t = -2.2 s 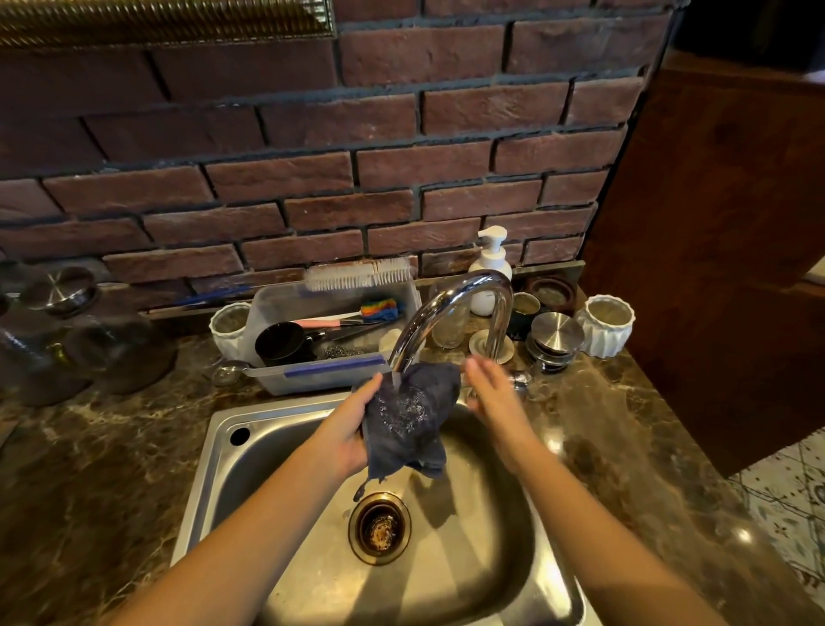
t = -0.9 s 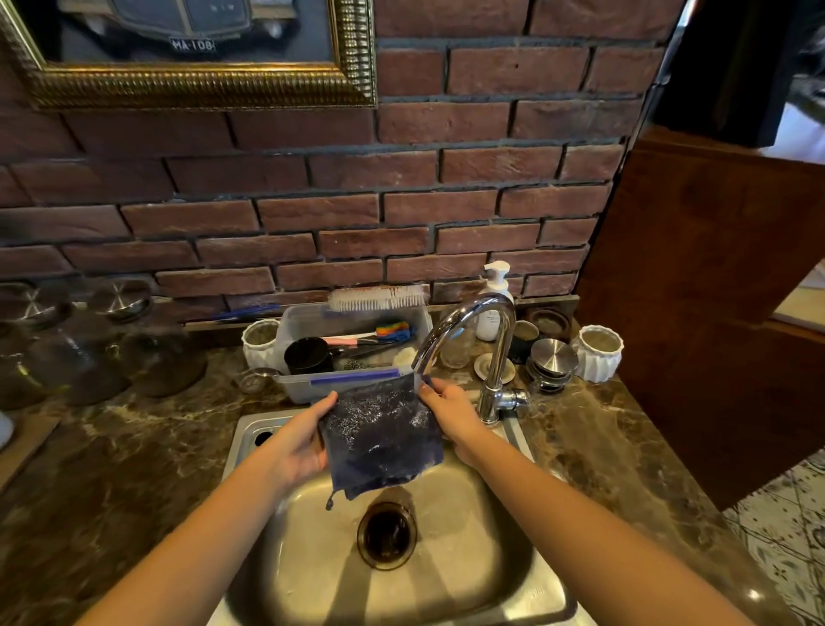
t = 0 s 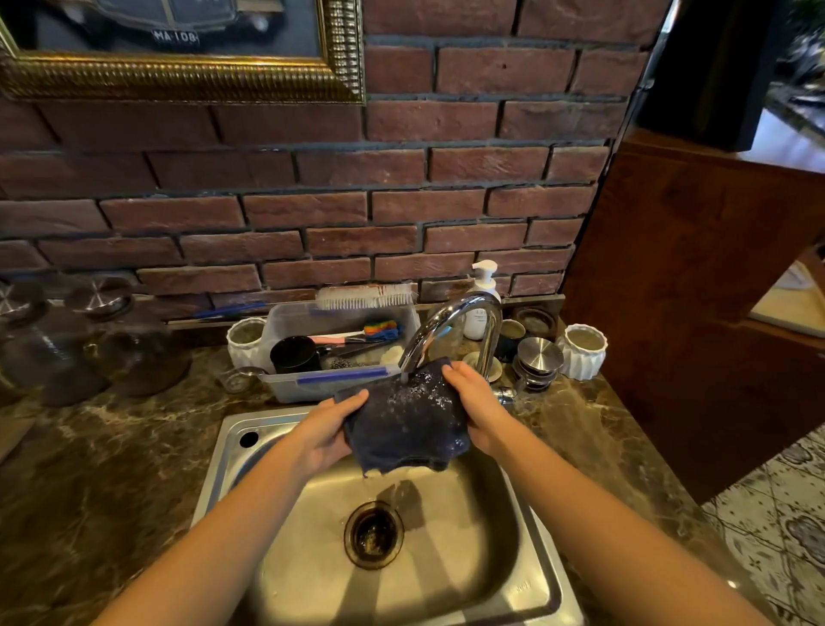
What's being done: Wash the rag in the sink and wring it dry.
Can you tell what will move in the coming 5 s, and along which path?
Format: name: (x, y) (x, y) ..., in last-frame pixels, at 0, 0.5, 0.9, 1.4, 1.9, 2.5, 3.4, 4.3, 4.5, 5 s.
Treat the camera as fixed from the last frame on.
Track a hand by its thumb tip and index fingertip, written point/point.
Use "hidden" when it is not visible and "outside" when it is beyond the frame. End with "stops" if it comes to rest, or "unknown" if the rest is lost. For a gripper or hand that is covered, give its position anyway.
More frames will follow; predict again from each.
dark blue rag: (406, 421) (440, 418) (447, 412) (410, 436) (406, 420) (405, 429) (420, 418) (411, 420) (396, 448) (407, 441)
left hand: (371, 398)/(374, 395) (395, 382)/(411, 390) (397, 378)/(393, 405) (393, 399)/(402, 404) (376, 381)/(375, 394) (375, 391)/(378, 402) (386, 391)/(389, 388) (372, 384)/(362, 398) (397, 380)/(410, 399) (405, 406)/(411, 413)
right hand: (440, 367)/(432, 373) (479, 369)/(469, 374) (449, 375)/(442, 378) (448, 387)/(438, 381) (438, 376)/(427, 379) (409, 391)/(399, 390) (451, 379)/(446, 381) (426, 381)/(416, 377) (392, 416)/(382, 403) (422, 393)/(421, 397)

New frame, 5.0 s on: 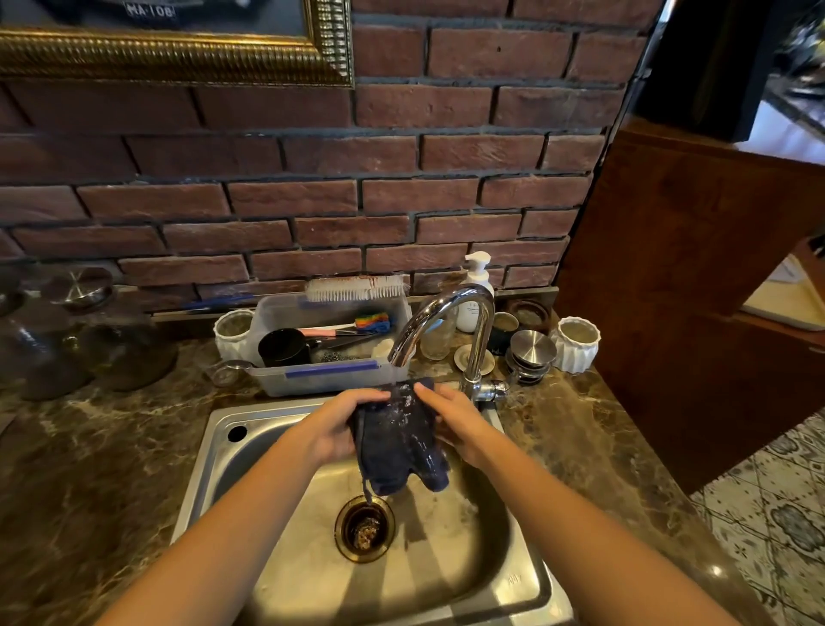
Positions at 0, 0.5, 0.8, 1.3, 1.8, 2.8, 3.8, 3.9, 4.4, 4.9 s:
dark blue rag: (397, 436) (388, 421) (405, 418) (397, 407) (412, 408) (394, 416) (405, 433) (397, 424) (389, 424) (397, 420)
left hand: (395, 401)/(401, 407) (372, 374)/(367, 380) (366, 395)/(367, 395) (345, 368)/(363, 373) (376, 372)/(391, 375) (374, 375)/(395, 381) (394, 389)/(396, 387) (390, 387)/(393, 383) (371, 390)/(387, 390) (348, 382)/(363, 391)
right hand: (412, 387)/(411, 391) (401, 420)/(411, 400) (429, 371)/(423, 377) (431, 358)/(418, 362) (453, 357)/(439, 363) (411, 372)/(387, 378) (399, 441)/(406, 408) (396, 430)/(417, 385) (408, 399)/(394, 383) (434, 375)/(421, 384)

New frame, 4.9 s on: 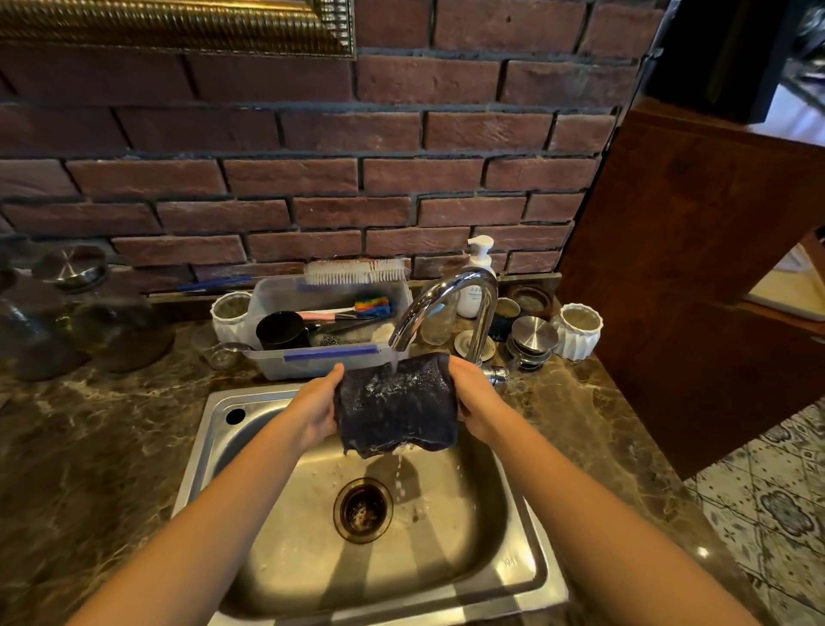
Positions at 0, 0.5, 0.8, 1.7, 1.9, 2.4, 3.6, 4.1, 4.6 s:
dark blue rag: (397, 405) (395, 405) (382, 403) (397, 406) (384, 401) (375, 414) (363, 400) (359, 381) (360, 425)
left hand: (347, 367)/(363, 375) (377, 366)/(396, 370) (377, 369)/(374, 371) (382, 372)/(385, 381) (366, 370)/(371, 381) (344, 350)/(360, 366) (332, 372)/(335, 396) (343, 324)/(358, 347) (386, 345)/(376, 382)
right hand: (435, 361)/(421, 369) (403, 370)/(386, 364) (405, 390)/(390, 370) (491, 352)/(505, 345) (372, 452)/(400, 379) (380, 417)/(372, 419) (361, 424)/(375, 366) (340, 403)/(345, 409) (326, 447)/(357, 455)

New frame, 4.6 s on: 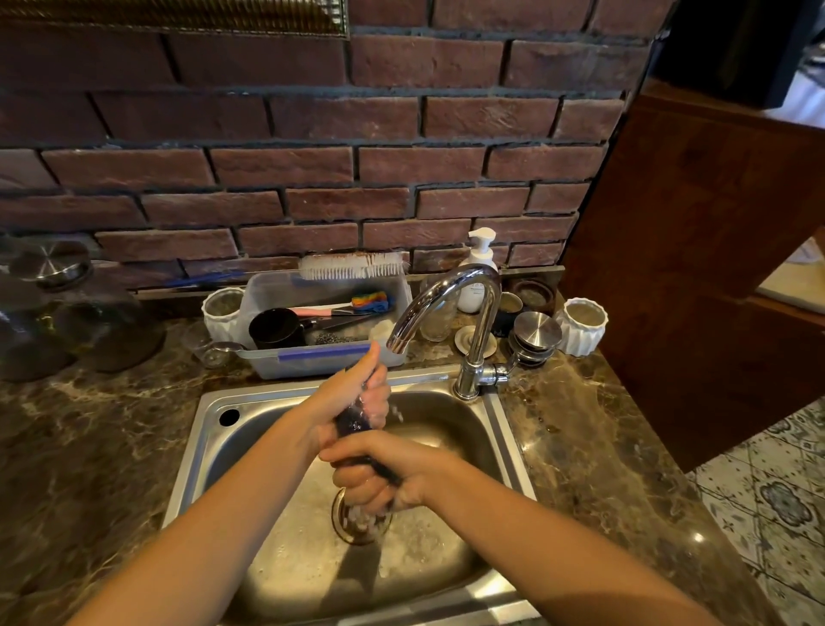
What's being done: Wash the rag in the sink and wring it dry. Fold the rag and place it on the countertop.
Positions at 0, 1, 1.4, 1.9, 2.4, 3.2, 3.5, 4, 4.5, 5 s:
dark blue rag: (357, 432) (356, 412) (356, 384) (363, 409) (358, 427) (344, 425) (340, 433) (373, 406) (360, 472) (379, 538)
left hand: (384, 347)/(374, 386) (315, 367)/(333, 382) (315, 334)/(336, 351) (386, 325)/(380, 357) (380, 335)/(369, 373) (354, 340)/(350, 387) (373, 351)/(358, 396) (360, 361)/(372, 364) (370, 421)/(375, 415) (361, 492)/(383, 469)
right hand: (321, 456)/(354, 465) (347, 438)/(361, 383) (344, 395)/(346, 399) (342, 450)/(353, 434) (327, 468)/(343, 451) (319, 461)/(329, 451) (330, 476)/(330, 456) (364, 423)/(372, 412) (390, 445)/(384, 422) (374, 503)/(402, 516)

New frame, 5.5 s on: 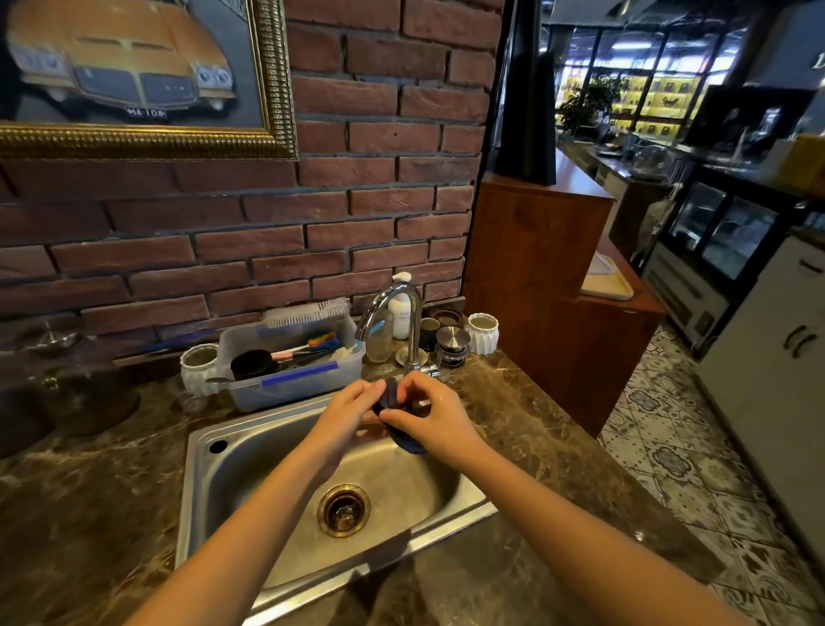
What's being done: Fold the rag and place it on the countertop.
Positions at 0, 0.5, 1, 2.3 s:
dark blue rag: (401, 416) (480, 399) (578, 424) (653, 544)
left hand: (386, 380)/(395, 397) (440, 379)/(455, 380) (572, 440)/(565, 430) (677, 596)/(640, 519)
right hand: (380, 412)/(399, 402) (521, 361)/(515, 369) (594, 383)/(566, 393) (660, 546)/(647, 501)

